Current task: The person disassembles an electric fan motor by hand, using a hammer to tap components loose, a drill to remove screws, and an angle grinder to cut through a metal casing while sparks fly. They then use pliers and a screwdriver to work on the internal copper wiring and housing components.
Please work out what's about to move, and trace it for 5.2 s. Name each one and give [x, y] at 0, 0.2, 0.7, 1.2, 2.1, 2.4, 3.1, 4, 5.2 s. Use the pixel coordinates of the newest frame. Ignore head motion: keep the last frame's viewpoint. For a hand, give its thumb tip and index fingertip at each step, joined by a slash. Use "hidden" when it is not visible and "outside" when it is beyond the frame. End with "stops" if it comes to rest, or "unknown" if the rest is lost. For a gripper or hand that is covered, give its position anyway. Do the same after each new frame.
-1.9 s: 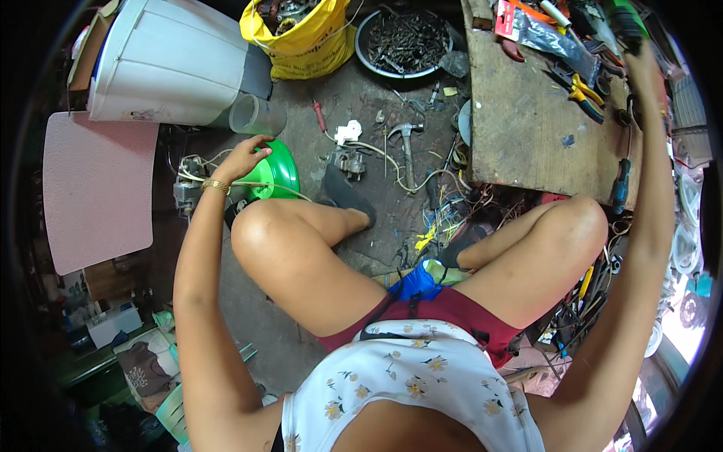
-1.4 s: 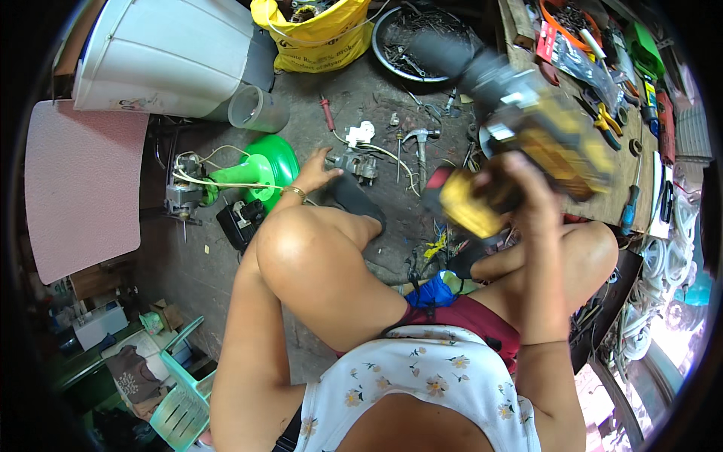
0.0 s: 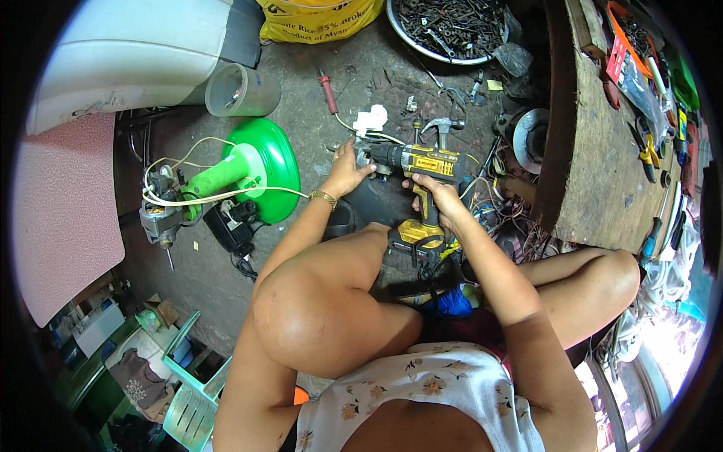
yellow and black cordless drill: [427, 175] [427, 172] [429, 174] [537, 220] [628, 182] stops
claw hammer: [442, 133] [442, 133] [442, 133] [442, 133] [442, 133] [442, 133] [442, 133] [447, 133] [463, 102]
thin metal punch: [415, 151] [415, 151] [415, 151] [415, 151] [415, 151] [415, 151] [406, 136] [325, 164] [340, 156]
left hand: [374, 168]/[352, 137] [374, 171]/[350, 139] [376, 172]/[350, 140] [369, 159]/[349, 135] [374, 151]/[351, 135] [369, 150]/[346, 135] [354, 164]/[349, 145] [346, 161]/[341, 161] [356, 159]/[350, 158]
right hand: [415, 175]/[410, 175] [413, 172]/[410, 175] [415, 180]/[409, 179] [509, 266]/[531, 217] [633, 207]/[650, 161] [507, 162]/[506, 146] [399, 145]/[405, 139] [441, 138]/[454, 129] [456, 119]/[465, 102]

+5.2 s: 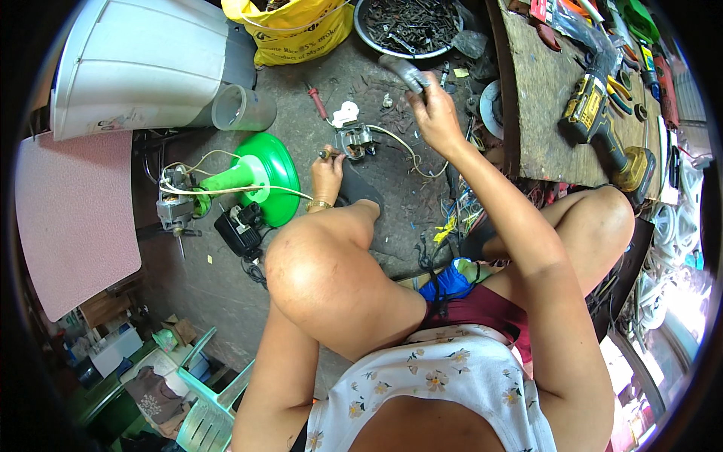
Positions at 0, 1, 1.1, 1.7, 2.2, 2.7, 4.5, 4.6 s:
claw hammer: [411, 79] [314, 147] [316, 151] [365, 108] [336, 142] [341, 148] [429, 191] [432, 190]
thin metal punch: [328, 153] [332, 155] [332, 155] [327, 151] [339, 154] [322, 157] [351, 111] [354, 106]
left hand: [342, 154]/[337, 154] [347, 157]/[343, 164] [345, 157]/[340, 163] [342, 153]/[337, 154] [348, 156]/[344, 155] [345, 161]/[342, 157] [350, 136]/[352, 126] [346, 131]/[348, 122]
right hand: [409, 95]/[413, 79] [340, 156]/[333, 142] [342, 157]/[336, 144] [373, 118]/[372, 99] [354, 149]/[353, 136] [361, 150]/[363, 139] [427, 189]/[423, 177] [423, 188]/[418, 176]

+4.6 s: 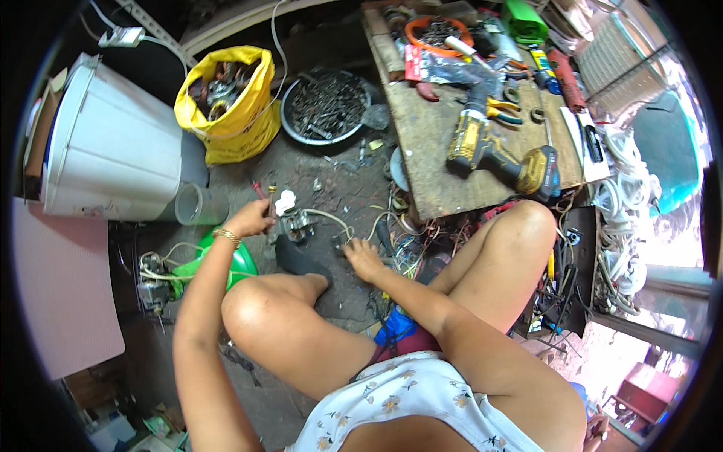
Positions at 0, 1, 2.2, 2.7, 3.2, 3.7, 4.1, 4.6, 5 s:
yellow and black cordless drill: [486, 150] [465, 54] [481, 50] stops
metal fan motor with white gearbox: [296, 224] [296, 224] [280, 232] [260, 223] [422, 137] [420, 136] [423, 136] [429, 142] [429, 140]
thin metal punch: [271, 200] [350, 239] hidden hidden [362, 237] stops
red corded drill: hidden hidden hidden hidden [518, 201] [518, 201] [518, 201] [518, 201] [500, 195]
left hand: [270, 222]/[271, 214] [344, 246]/[327, 227] [292, 230]/[265, 228] [241, 218]/[256, 214] [430, 149]/[388, 102] [428, 142]/[392, 113] [418, 140]/[370, 101] [418, 155]/[387, 111] [421, 165]/[386, 115]
right hand: [347, 256]/[341, 246] [485, 87]/[485, 40] [585, 228]/[585, 218] [578, 220]/[579, 207] [561, 185]/[565, 171] [521, 244]/[527, 233] [506, 232]/[509, 228] [462, 220]/[470, 219] [461, 207]/[471, 206]

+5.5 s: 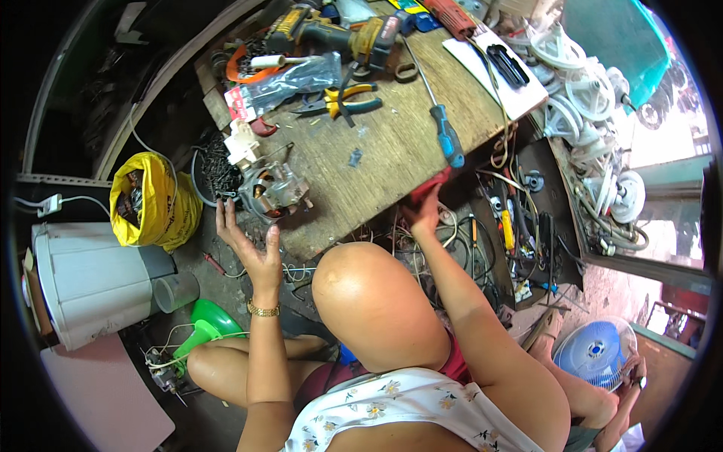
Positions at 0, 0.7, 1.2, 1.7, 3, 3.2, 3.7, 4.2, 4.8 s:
red corded drill: [427, 189] [367, 230] [352, 231] [369, 227] stops
beige power plug with cord: hidden hidden hidden hidden [527, 232] [573, 213] [438, 200] hidden hidden
left hand: [274, 226]/[227, 204] [270, 257]/[234, 237] [282, 276]/[255, 259] [282, 287]/[259, 272] [534, 229]/[543, 241] [538, 190]/[538, 200] [436, 36]/[451, 20] [440, 23]/[444, 20] [443, 24]/[444, 21]
right hand: [392, 203]/[430, 187] [356, 254]/[384, 220] [338, 235]/[342, 208] [485, 226]/[493, 219] [542, 249]/[556, 215] [556, 219]/[557, 199] [434, 203]/[435, 204] [411, 201]/[410, 202] [416, 202]/[416, 201]

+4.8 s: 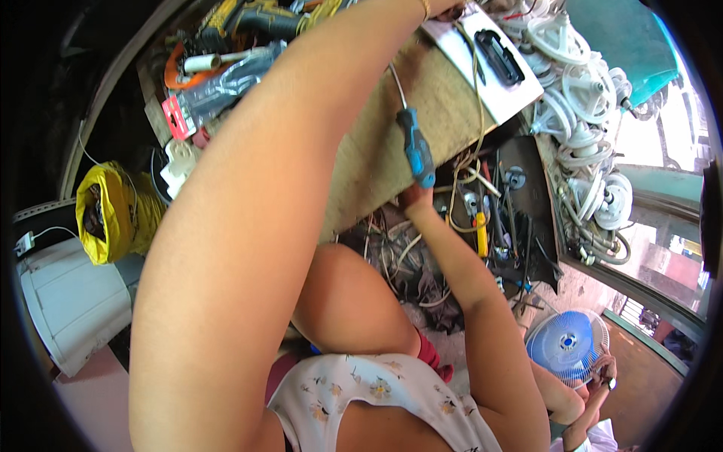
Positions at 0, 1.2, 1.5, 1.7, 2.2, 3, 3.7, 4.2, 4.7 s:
beige power plug with cord: hidden [467, 217] [464, 235] [459, 267] [458, 284] [393, 196] hidden hidden hidden
left hand: outside [427, 187]/[428, 165] [441, 241]/[447, 219] [443, 274]/[451, 253] [431, 284]/[449, 274] [404, 6]/outside outside [442, 3]/[459, 2] [438, 8]/[449, 3]
right hand: [400, 188]/[400, 187] [462, 232]/[471, 215] [460, 247]/[465, 226] [457, 277]/[457, 255] [450, 292]/[456, 269] [395, 199]/[394, 194] [394, 194]/[393, 193] [379, 190]/[379, 174] [446, 190]/[442, 186]

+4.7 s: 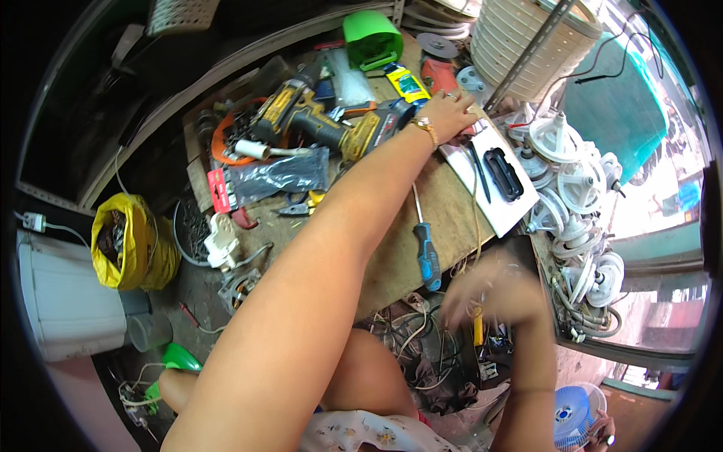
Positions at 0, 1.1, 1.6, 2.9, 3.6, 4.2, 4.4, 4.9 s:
metal fan motor with white gearbox: [238, 287] [238, 287] [238, 287] [238, 287] [236, 287] [250, 300] stops
red angle grinder: [443, 86] hidden hidden [399, 437] [333, 436] [280, 389] [274, 382] [265, 382]
left hand: [463, 123]/[473, 118] [297, 348]/[256, 175] [340, 378]/[258, 343] [267, 301]/[234, 286] [207, 271]/[219, 264] [216, 292]/[226, 285] [215, 295]/[224, 288] [216, 293]/[227, 283]
right hand: [453, 293]/[450, 289] [375, 48]/[297, 92] [273, 338]/[310, 274] [405, 256]/[425, 230] [357, 311]/[380, 266] [323, 348]/[338, 297] [321, 350]/[335, 301] [314, 352]/[329, 306]

